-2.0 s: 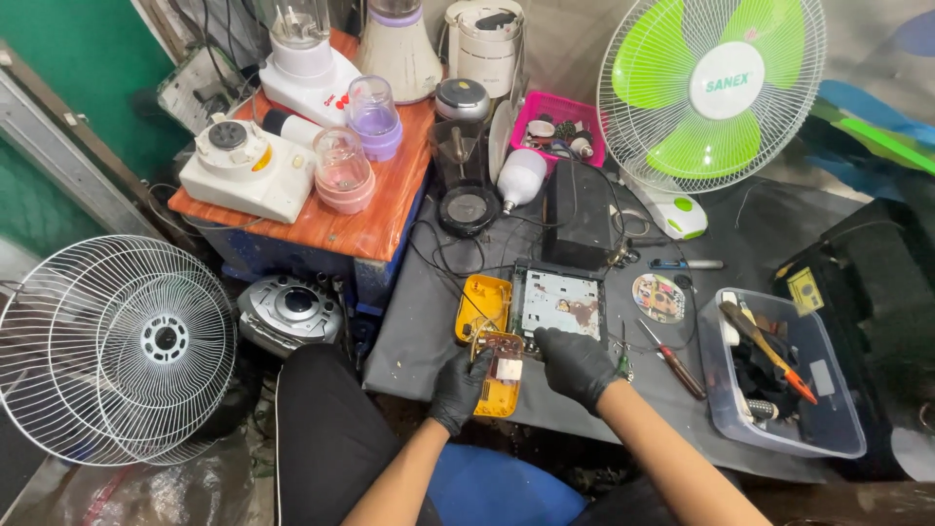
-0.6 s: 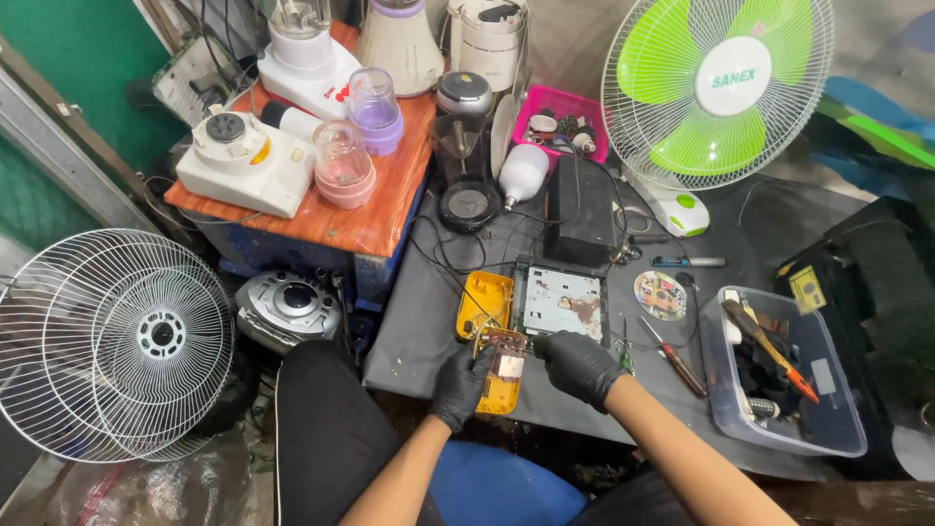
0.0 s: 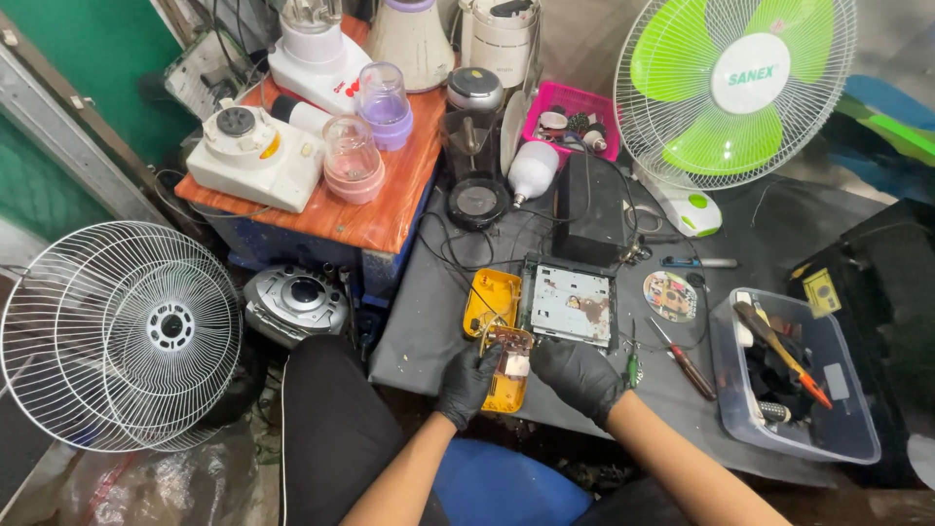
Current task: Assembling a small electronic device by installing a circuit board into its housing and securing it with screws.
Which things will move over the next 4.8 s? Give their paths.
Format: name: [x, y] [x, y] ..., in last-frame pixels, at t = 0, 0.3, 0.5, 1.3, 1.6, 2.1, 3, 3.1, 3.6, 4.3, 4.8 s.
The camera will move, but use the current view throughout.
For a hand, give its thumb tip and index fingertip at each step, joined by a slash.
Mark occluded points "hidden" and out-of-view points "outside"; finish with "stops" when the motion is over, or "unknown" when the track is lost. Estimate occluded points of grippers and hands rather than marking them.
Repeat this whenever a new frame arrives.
right hand: [541, 356]/[538, 346] [551, 361]/[540, 356] [546, 362]/[539, 355] [549, 367]/[545, 351] [561, 362]/[539, 350] [545, 358]/[533, 361] [545, 353]/[536, 352] [540, 358]/[533, 349] [529, 357]/[523, 350] [552, 356]/[533, 348] [548, 353]/[536, 353]

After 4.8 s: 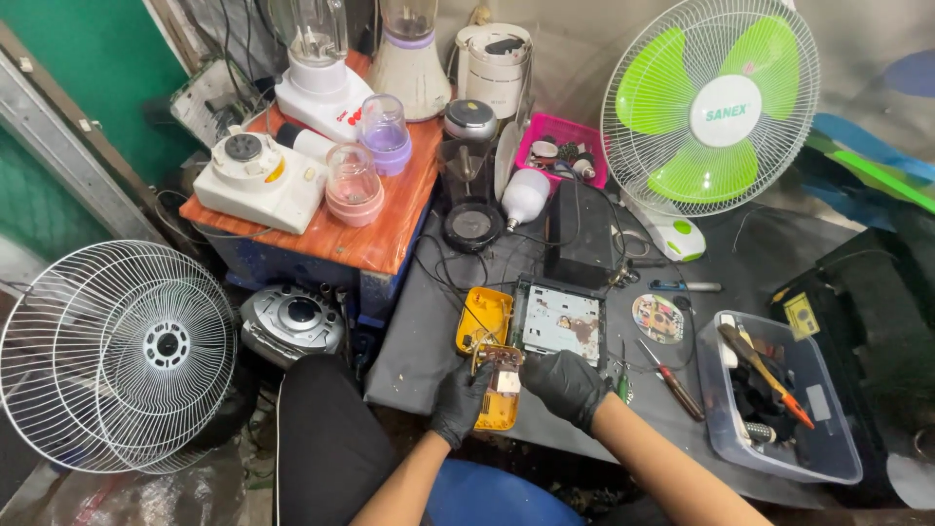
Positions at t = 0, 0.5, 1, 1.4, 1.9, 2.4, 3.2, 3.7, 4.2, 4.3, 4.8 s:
right hand: [542, 371]/[531, 371] [547, 368]/[525, 365] [545, 369]/[531, 374] [552, 373]/[546, 378] [544, 367]/[527, 363] [552, 377]/[529, 366] [550, 384]/[533, 387] [546, 374]/[544, 379] [546, 381]/[537, 385] [548, 376]/[546, 383] [559, 386]/[521, 360]

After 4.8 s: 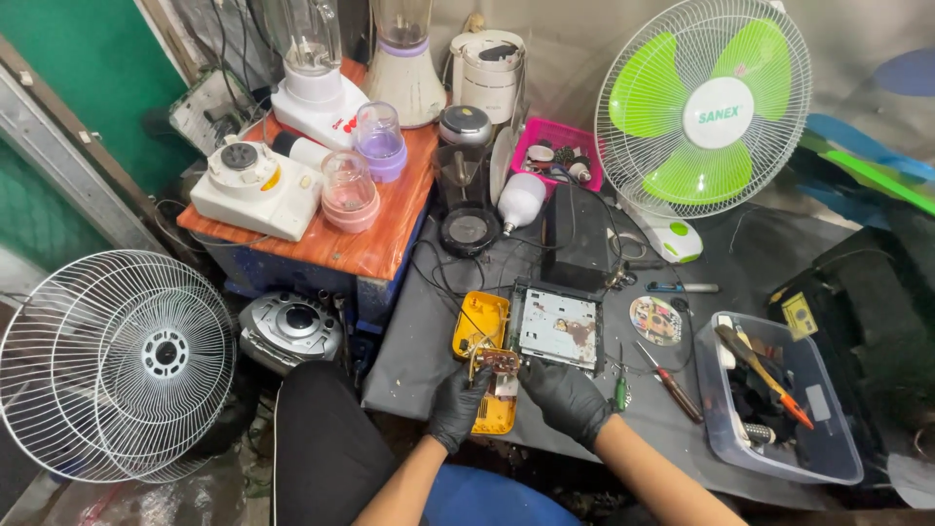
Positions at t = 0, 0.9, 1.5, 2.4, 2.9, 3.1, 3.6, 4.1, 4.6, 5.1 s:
right hand: [559, 390]/[520, 364] [546, 379]/[513, 362] [546, 373]/[523, 372] [545, 370]/[543, 382] [547, 374]/[527, 370] [541, 371]/[539, 377] [529, 383]/[520, 387] [549, 377]/[537, 377] [540, 368]/[524, 367] [539, 375]/[538, 381]

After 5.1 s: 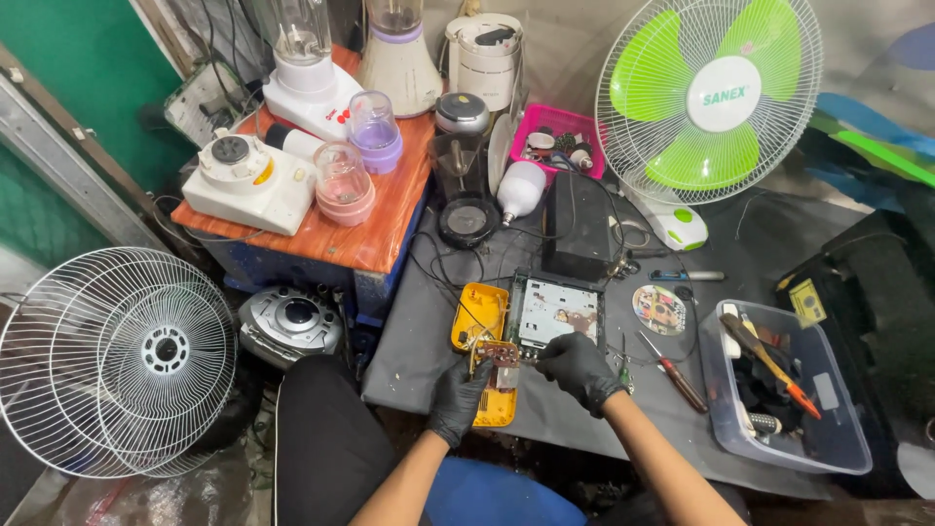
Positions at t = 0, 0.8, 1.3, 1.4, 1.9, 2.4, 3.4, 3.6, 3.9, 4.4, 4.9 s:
right hand: [540, 366]/[539, 372] [546, 373]/[537, 367] [547, 368]/[546, 369] [548, 367]/[548, 375] [551, 357]/[551, 356] [546, 367]/[542, 376] [544, 369]/[543, 377] [540, 368]/[543, 378] [551, 371]/[528, 363] [536, 364]/[536, 366] [547, 368]/[535, 367]

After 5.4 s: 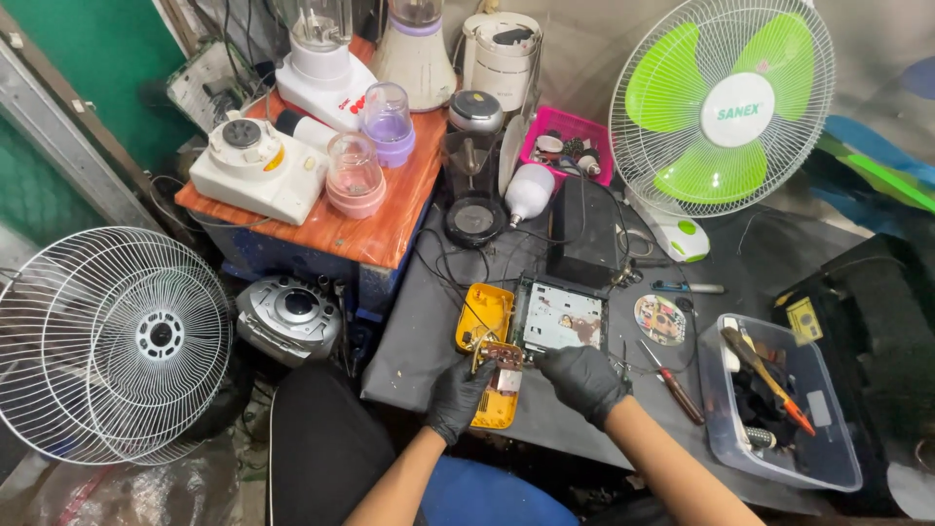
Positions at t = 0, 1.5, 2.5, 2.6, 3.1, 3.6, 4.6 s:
orange and black screwdriver: [536, 361] [534, 365] [550, 372] [553, 374] [555, 370] [543, 370] [535, 369]
right hand: [561, 366]/[539, 361] [541, 375]/[541, 377] [534, 368]/[530, 366] [537, 371]/[534, 365] [545, 371]/[552, 356] [537, 379]/[534, 368] [528, 383]/[524, 367]

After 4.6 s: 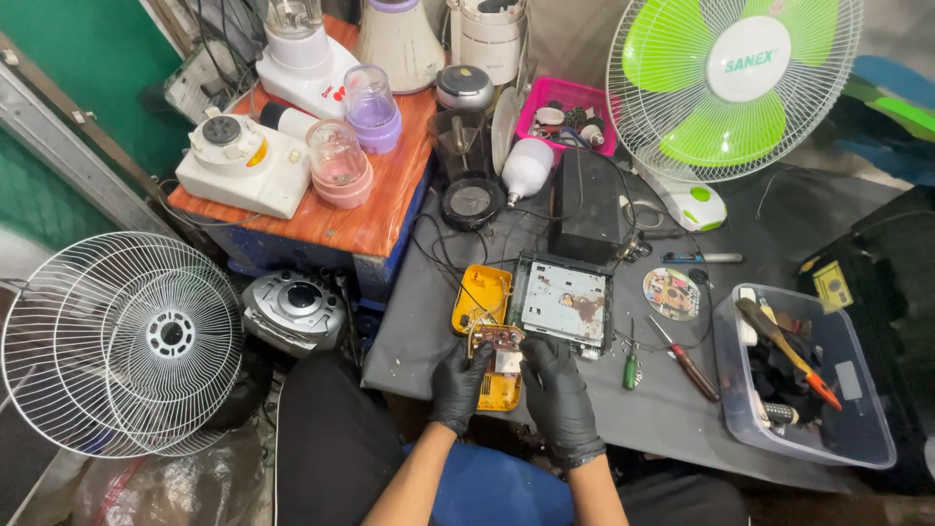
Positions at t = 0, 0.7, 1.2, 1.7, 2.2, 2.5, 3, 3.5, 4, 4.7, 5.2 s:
right hand: [528, 366]/[522, 350] [528, 347]/[530, 349] [533, 362]/[527, 338] [526, 361]/[531, 348] [540, 353]/[544, 339] [536, 361]/[533, 349] [535, 357]/[544, 377] [532, 360]/[546, 348] [562, 346]/[546, 357] [546, 352]/[554, 362] [560, 347]/[555, 353]

